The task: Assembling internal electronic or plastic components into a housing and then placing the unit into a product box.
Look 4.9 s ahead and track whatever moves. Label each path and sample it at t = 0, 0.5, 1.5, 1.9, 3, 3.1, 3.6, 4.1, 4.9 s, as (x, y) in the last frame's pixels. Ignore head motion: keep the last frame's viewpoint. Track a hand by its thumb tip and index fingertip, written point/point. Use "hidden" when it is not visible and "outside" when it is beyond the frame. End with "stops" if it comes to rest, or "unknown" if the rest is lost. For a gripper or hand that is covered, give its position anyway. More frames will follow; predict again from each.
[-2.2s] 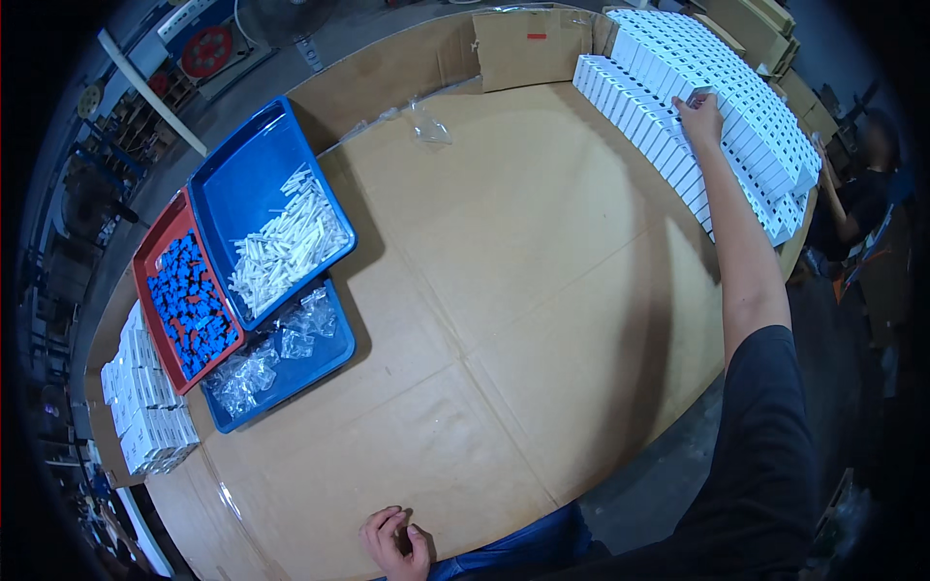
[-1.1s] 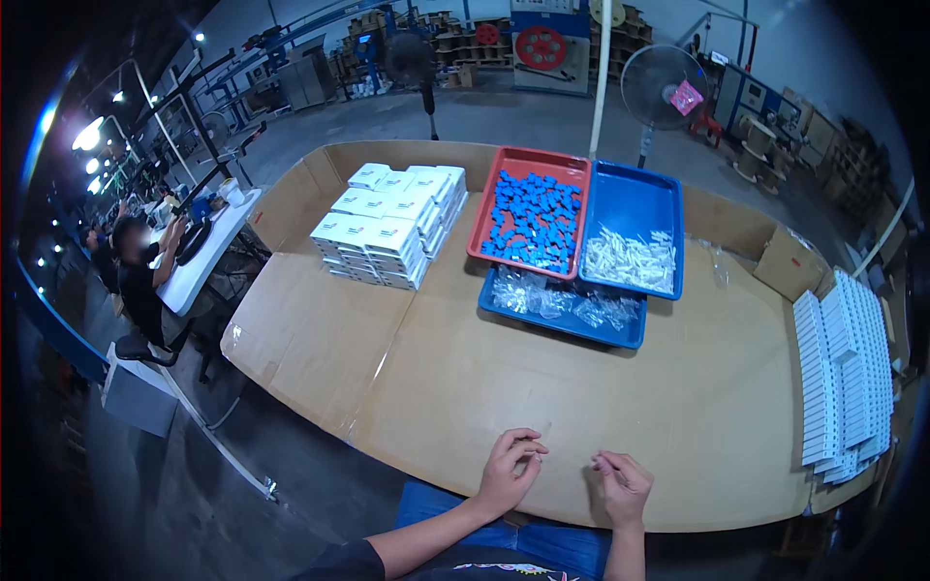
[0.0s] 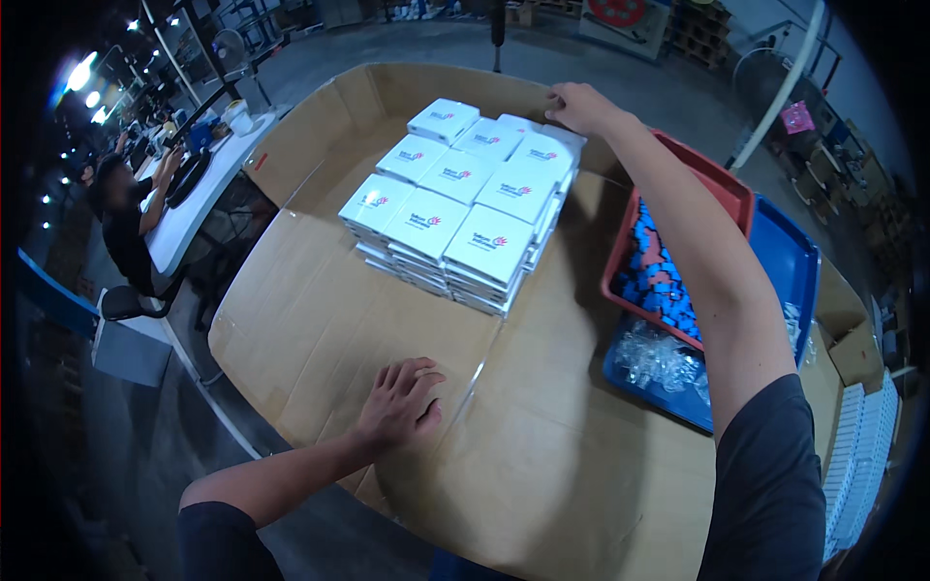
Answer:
white plastic housing box with logo: (561, 141) (556, 141) (687, 402) (613, 530) (628, 554) (626, 554) (618, 551) stops
left hand: (435, 406)/(437, 381) (432, 409)/(436, 385) (432, 397)/(435, 373) (612, 524)/(620, 503) (636, 550)/(646, 545) (634, 550)/(643, 545) (623, 550)/(634, 540) (627, 550)/(636, 544) (629, 549)/(632, 556)
right hand: (546, 114)/(550, 100) (512, 133)/(532, 119) (694, 433)/(736, 392) (646, 552)/(660, 515) outside/(657, 543) outside/(655, 545) outside/(643, 544) outside/(641, 542) outside/(641, 541)

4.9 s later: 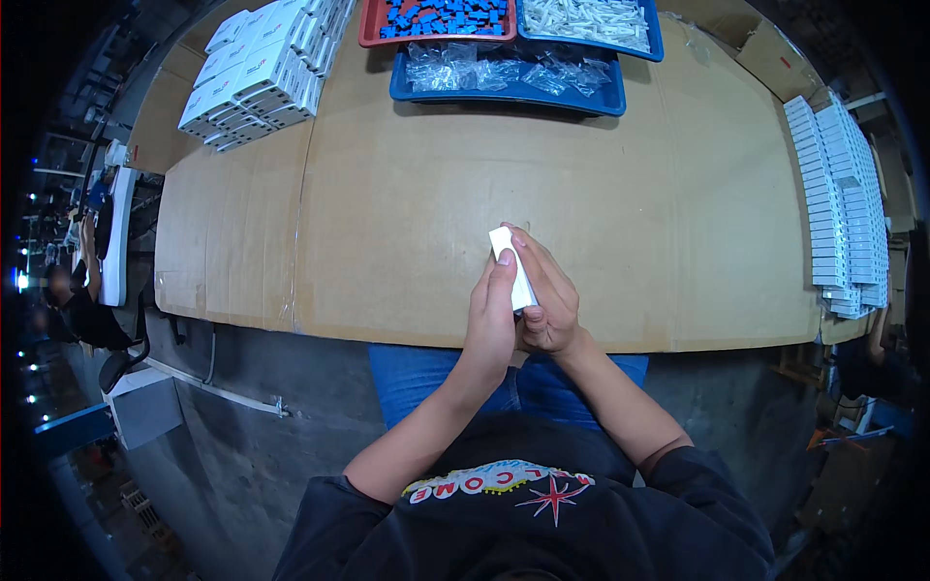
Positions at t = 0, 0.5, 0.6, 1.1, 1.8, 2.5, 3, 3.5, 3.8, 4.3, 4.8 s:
white plastic housing box with logo: (513, 270) (514, 272) (513, 273) (493, 262) (479, 266) (475, 268) (475, 277) (465, 293) (466, 299) (466, 280) (505, 280)
left hand: (500, 247)/(530, 268) (497, 249)/(527, 265) (495, 250)/(527, 264) (488, 250)/(475, 217) (475, 259)/(466, 213) (482, 273)/(455, 213) (499, 315)/(451, 219) (463, 321)/(451, 240) (460, 322)/(454, 247) (466, 315)/(442, 228) (453, 248)/(507, 233)
right hand: (530, 309)/(516, 236) (536, 306)/(516, 239) (537, 306)/(513, 239) (522, 269)/(507, 235) (491, 298)/(488, 251) (504, 281)/(492, 250) (480, 293)/(480, 250) (472, 302)/(468, 262) (479, 303)/(468, 268) (491, 287)/(477, 253) (493, 331)/(503, 247)

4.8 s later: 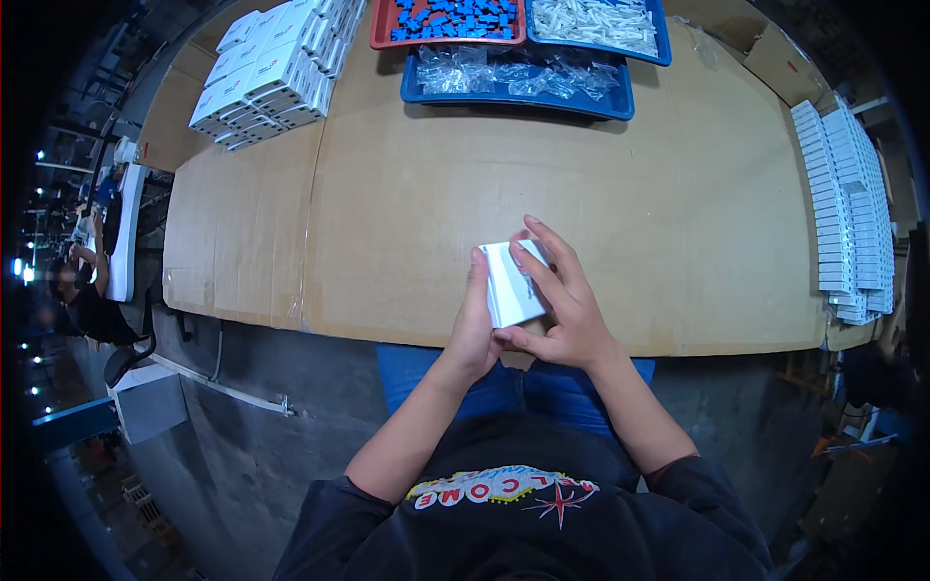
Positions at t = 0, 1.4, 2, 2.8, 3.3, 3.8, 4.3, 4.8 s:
white plastic housing box with logo: (513, 282) (492, 264) (489, 264) (480, 261) (501, 262) (477, 267) (480, 278) (479, 282)
left hand: (462, 249)/(516, 235) (480, 257)/(480, 227) (483, 259)/(496, 246) (474, 259)/(468, 228) (481, 260)/(480, 212) (436, 274)/(467, 215) (442, 292)/(471, 225) (433, 286)/(470, 231)
right hand: (500, 332)/(512, 248) (522, 303)/(511, 252) (512, 291)/(510, 253) (523, 277)/(506, 251) (503, 290)/(514, 234) (486, 308)/(494, 251) (497, 312)/(499, 258) (502, 310)/(500, 261)

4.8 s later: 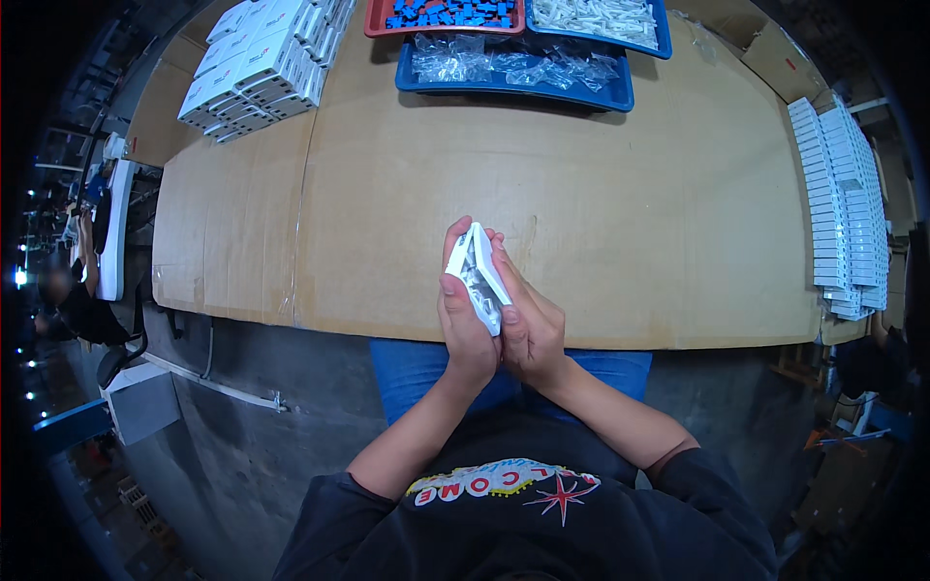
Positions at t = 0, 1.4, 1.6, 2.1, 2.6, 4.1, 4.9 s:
white plastic housing box with logo: (478, 276) (497, 280) (494, 288) (482, 296) (473, 256) (525, 260) (480, 258)
left hand: (431, 280)/(468, 223) (522, 310)/(485, 219) (504, 324)/(484, 229) (468, 323)/(476, 244) (465, 303)/(450, 207) (489, 261)/(522, 247) (437, 241)/(500, 236)
right hand: (502, 305)/(499, 254) (504, 278)/(501, 243) (497, 283)/(496, 248) (507, 294)/(474, 270) (507, 278)/(497, 237) (548, 310)/(517, 226) (499, 289)/(497, 232)

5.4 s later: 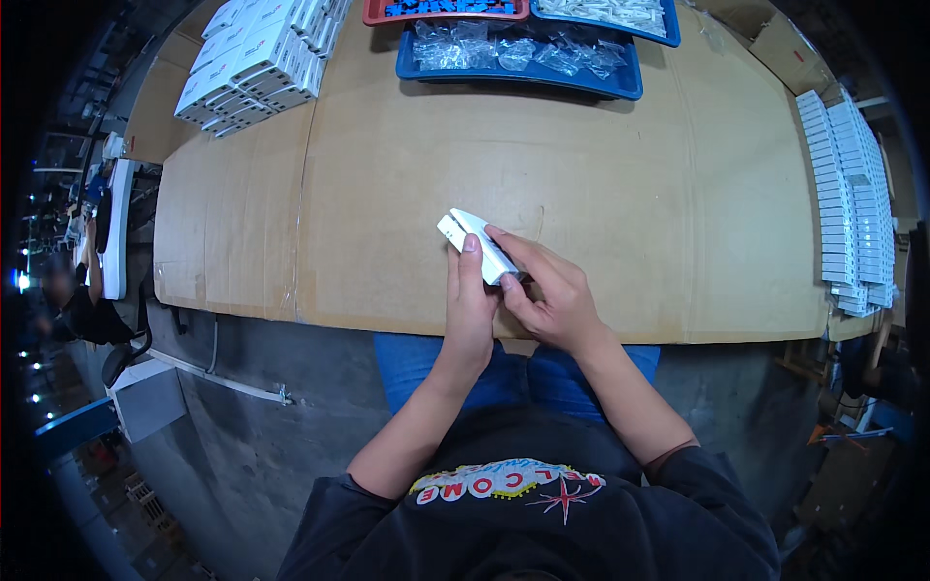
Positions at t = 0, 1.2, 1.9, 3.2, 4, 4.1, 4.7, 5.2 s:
white plastic housing box with logo: (481, 247) (509, 244) (480, 248) (507, 272) (491, 283) (492, 284) (506, 261) (533, 277)
left hand: (457, 240)/(497, 239) (513, 285)/(479, 190) (459, 250)/(469, 191) (497, 325)/(485, 202) (476, 311)/(479, 229) (474, 310)/(480, 230) (459, 238)/(504, 218) (505, 256)/(547, 260)
right hand: (507, 276)/(496, 235) (514, 256)/(504, 224) (494, 285)/(499, 230) (545, 236)/(504, 245) (503, 278)/(491, 239) (506, 278)/(491, 240) (500, 311)/(517, 219) (517, 332)/(537, 225)

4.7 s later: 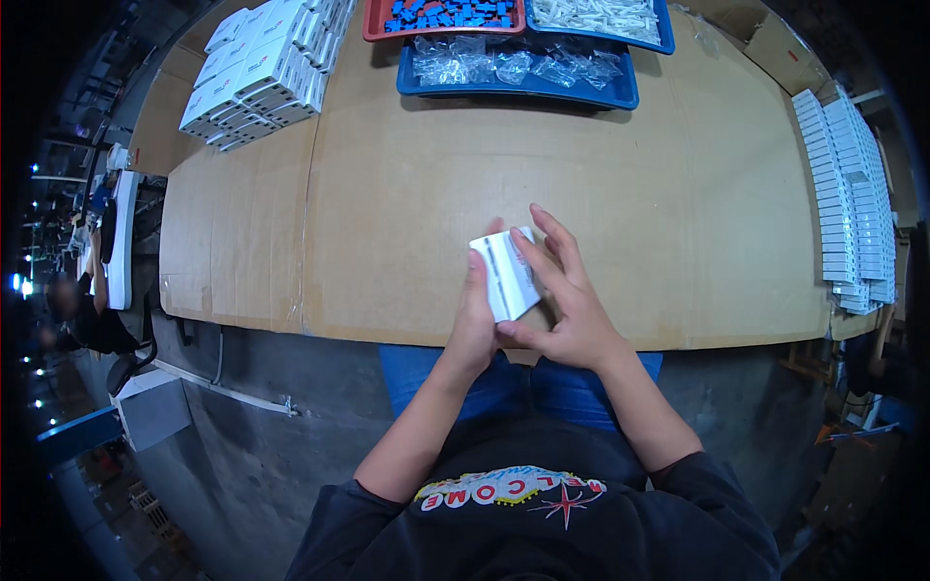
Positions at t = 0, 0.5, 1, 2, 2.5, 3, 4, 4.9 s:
white plastic housing box with logo: (507, 273) (534, 289) (508, 262) (507, 261) (510, 260) (486, 260) (474, 270) (503, 279)
left hand: (461, 252)/(505, 231) (507, 268)/(548, 271) (509, 263)/(499, 228) (506, 260)/(515, 243) (533, 301)/(465, 208) (445, 247)/(465, 209) (422, 272)/(453, 214) (527, 310)/(482, 219)
right hand: (503, 322)/(517, 232) (520, 342)/(537, 237) (554, 273)/(529, 227) (537, 283)/(528, 251) (532, 259)/(511, 246) (488, 300)/(497, 249) (489, 299)/(494, 254) (522, 266)/(509, 243)

